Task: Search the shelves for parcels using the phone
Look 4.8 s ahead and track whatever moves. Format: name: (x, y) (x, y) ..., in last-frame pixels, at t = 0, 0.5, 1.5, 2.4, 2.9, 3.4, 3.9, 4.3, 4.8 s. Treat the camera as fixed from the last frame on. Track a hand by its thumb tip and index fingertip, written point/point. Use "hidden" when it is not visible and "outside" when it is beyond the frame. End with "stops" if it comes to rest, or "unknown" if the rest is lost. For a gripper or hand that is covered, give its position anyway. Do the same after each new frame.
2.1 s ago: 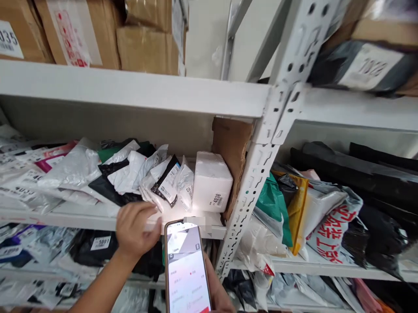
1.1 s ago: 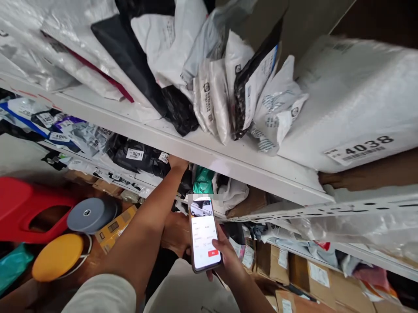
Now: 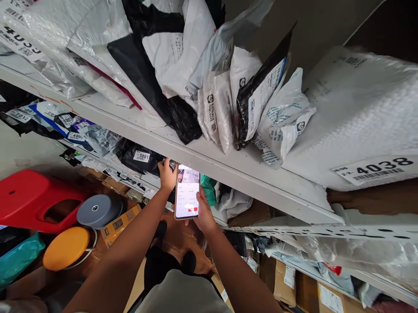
smartphone with lit screen: (187, 191) (188, 191) (216, 210) (212, 215) (212, 214) (212, 215) (210, 216) (212, 221) (209, 218)
right hand: (195, 191)/(192, 181) (195, 192)/(193, 181) (215, 223)/(222, 197) (205, 227)/(216, 204) (217, 226)/(218, 204) (209, 230)/(217, 205) (209, 230)/(216, 206) (217, 214)/(215, 206) (218, 236)/(216, 209)

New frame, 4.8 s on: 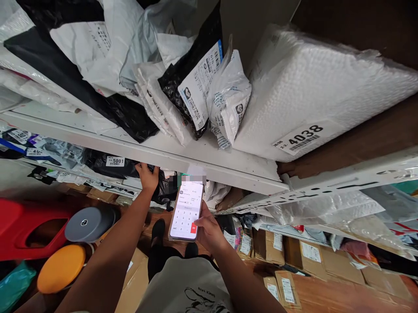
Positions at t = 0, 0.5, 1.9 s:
smartphone with lit screen: (187, 210) (186, 208) (196, 206)
right hand: (195, 224)/(193, 200) (189, 233)/(190, 199) (200, 228)/(198, 194)

